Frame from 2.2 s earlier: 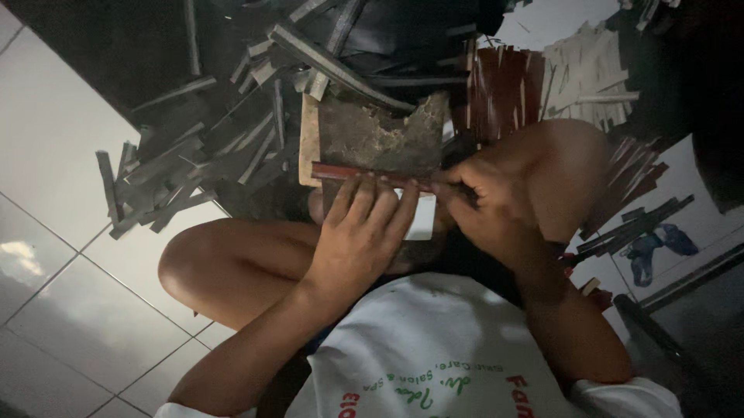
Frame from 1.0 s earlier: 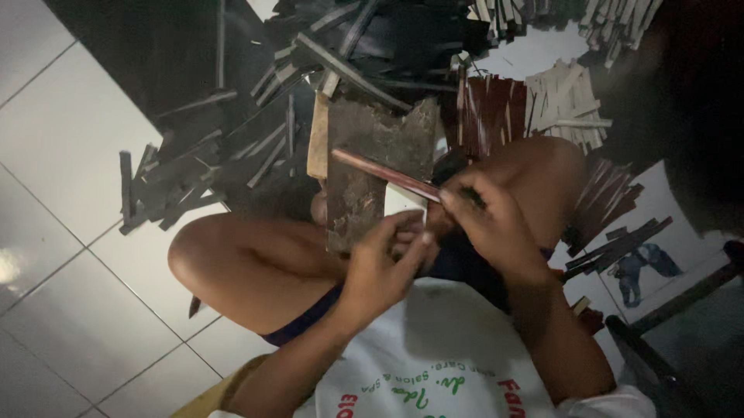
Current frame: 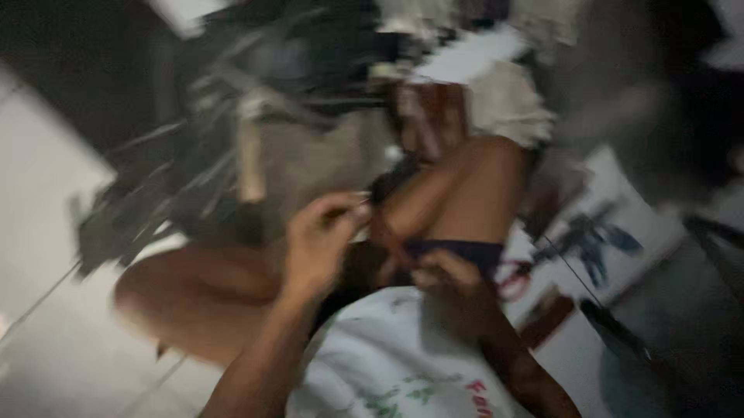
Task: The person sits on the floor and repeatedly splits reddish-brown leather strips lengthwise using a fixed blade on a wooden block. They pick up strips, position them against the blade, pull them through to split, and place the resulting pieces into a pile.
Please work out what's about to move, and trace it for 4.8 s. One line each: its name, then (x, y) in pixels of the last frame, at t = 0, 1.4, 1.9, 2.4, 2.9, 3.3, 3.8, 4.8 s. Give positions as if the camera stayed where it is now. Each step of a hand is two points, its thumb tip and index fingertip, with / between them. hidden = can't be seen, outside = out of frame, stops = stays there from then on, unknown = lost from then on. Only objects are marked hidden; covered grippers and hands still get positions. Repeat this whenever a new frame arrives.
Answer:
black strip with grey stripe: hidden outside (298, 156) (333, 164) (297, 169) (243, 159) hidden hidden
reddish-brown leather strip: hidden hidden hidden hidden (456, 81) (275, 166) (249, 157) (261, 165)
left hand: (362, 212)/(364, 208) (225, 123)/(226, 113) (260, 165)/(244, 147) (299, 183)/(301, 144) (269, 188)/(255, 157) (232, 167)/(223, 152) (225, 162)/(223, 146) (228, 157)/(225, 142)
right hand: (422, 277)/(421, 274) outside (348, 164)/(353, 145) (380, 49)/(396, 47) (427, 63)/(448, 65) (284, 170)/(286, 161) (264, 157)/(270, 153) (292, 171)/(299, 164)

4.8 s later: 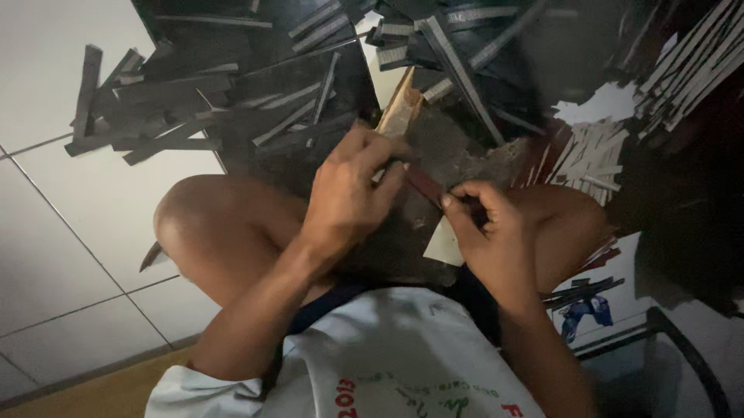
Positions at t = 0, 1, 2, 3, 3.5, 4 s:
reddish-brown leather strip: (424, 186) (427, 184) (433, 193) stops
left hand: (402, 167)/(406, 150) (384, 210)/(412, 174) (407, 219)/(431, 187) (438, 242)/(464, 212) (445, 250)/(476, 218) (445, 245)/(477, 217)
right hand: (447, 202)/(452, 195) (438, 195)/(453, 184) (468, 216)/(477, 211) (481, 232)/(489, 231) (491, 235)/(497, 223) (477, 253)/(483, 239)

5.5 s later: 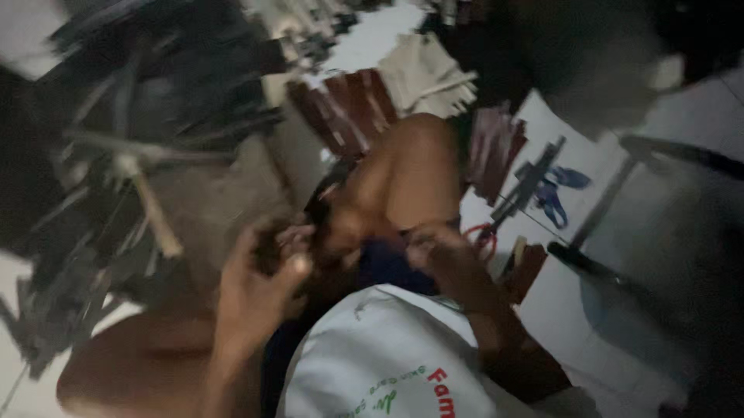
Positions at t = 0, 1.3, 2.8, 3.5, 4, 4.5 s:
curved black strip with grey stripe: (145, 151) (155, 130) (260, 206) (206, 209) hidden hidden
reddish-brown leather strip: hidden hidden (346, 135) (186, 214) (164, 227) (166, 226)
left hand: (300, 240)/(291, 215) (84, 119)/(46, 90) (211, 248)/(199, 215) (150, 248)/(127, 234) (128, 238)/(131, 225) (143, 228)/(140, 219)
right hand: (421, 249)/(416, 242) (275, 58)/(286, 58) (341, 107)/(345, 104) (198, 215)/(202, 207) (176, 218)/(185, 212) (171, 220)/(175, 212)

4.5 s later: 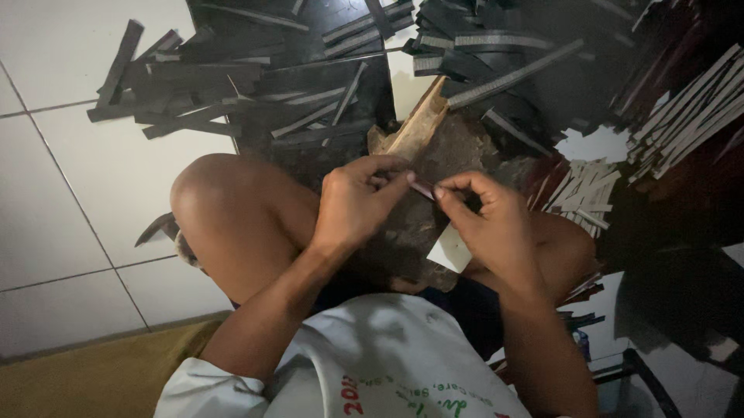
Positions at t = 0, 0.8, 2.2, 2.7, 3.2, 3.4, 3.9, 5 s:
reddish-brown leather strip: (423, 189) (435, 200) (451, 212) (449, 212) (450, 213) (450, 215) (446, 214) (446, 224)
left hand: (410, 176)/(402, 161) (402, 189)/(418, 182) (423, 240)/(445, 203) (422, 245)/(450, 209) (443, 255)/(472, 220) (445, 254)/(475, 223) (449, 261)/(482, 228) (454, 292)/(481, 266)
right hand: (438, 193)/(439, 187) (451, 211)/(457, 208) (479, 228)/(480, 224) (474, 229)/(477, 227) (488, 239)/(493, 231) (498, 244)/(497, 235) (491, 242)/(498, 235) (496, 253)/(488, 252)

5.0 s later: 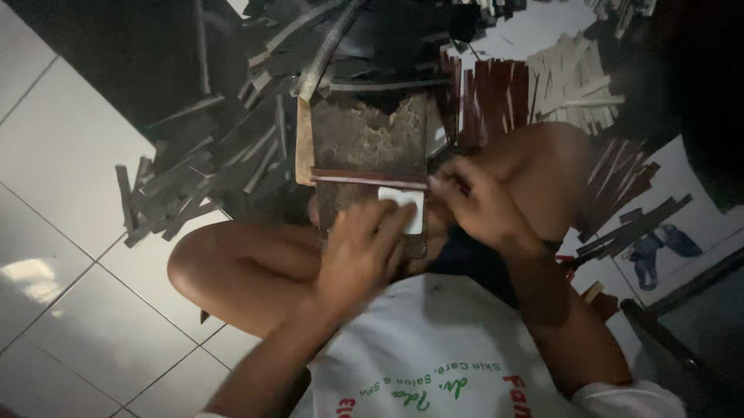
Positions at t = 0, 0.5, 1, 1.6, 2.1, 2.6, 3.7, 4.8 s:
reddish-brown leather strip: (372, 180) (430, 202) (454, 253) (623, 243) hidden hidden hidden hidden
long black strip with grey stripe: (329, 46) (329, 46) (329, 46) (329, 46) (329, 46) (350, 16) (388, 173) hidden
reddish-brown leather strip: hidden hidden hidden hidden hidden hidden (542, 100) (338, 170)
left hand: (399, 239)/(407, 202) (458, 240)/(455, 234) (425, 213)/(425, 211) (444, 220)/(442, 204) (353, 157)/(352, 136) (338, 96)/(306, 69) (338, 171)/(325, 154) (320, 165)/(299, 151)
right hand: (432, 182)/(433, 184) (468, 254)/(466, 247) (480, 294)/(480, 295) (633, 234)/(631, 232) (516, 93)/(525, 80) (460, 55)/(466, 52) (547, 110)/(549, 98) (353, 165)/(360, 159)

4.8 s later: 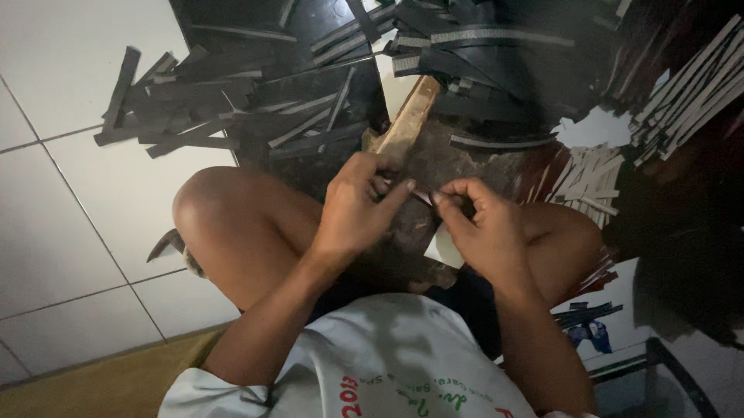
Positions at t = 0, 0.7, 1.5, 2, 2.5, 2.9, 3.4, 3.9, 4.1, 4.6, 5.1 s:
reddish-brown leather strip: (422, 196) (435, 206) (433, 202) (435, 198) (441, 201) (434, 201) (434, 204) (435, 203) (435, 202) (434, 198) (438, 209)
left hand: (410, 184)/(397, 162) (398, 210)/(421, 195) (407, 221)/(422, 190) (403, 226)/(421, 192) (406, 229)/(432, 195) (424, 241)/(450, 207) (430, 246)/(460, 215) (443, 249)/(466, 215) (445, 251)/(474, 221) (444, 246)/(474, 216) (443, 253)/(474, 230)
right hand: (436, 197)/(442, 193) (456, 220)/(463, 219) (445, 207)/(460, 204) (460, 219)/(470, 216) (467, 216)/(472, 218) (458, 219)/(474, 217) (482, 234)/(486, 226) (482, 235)/(490, 229) (484, 234)/(491, 226) (480, 249)/(485, 225) (502, 255)/(502, 236)

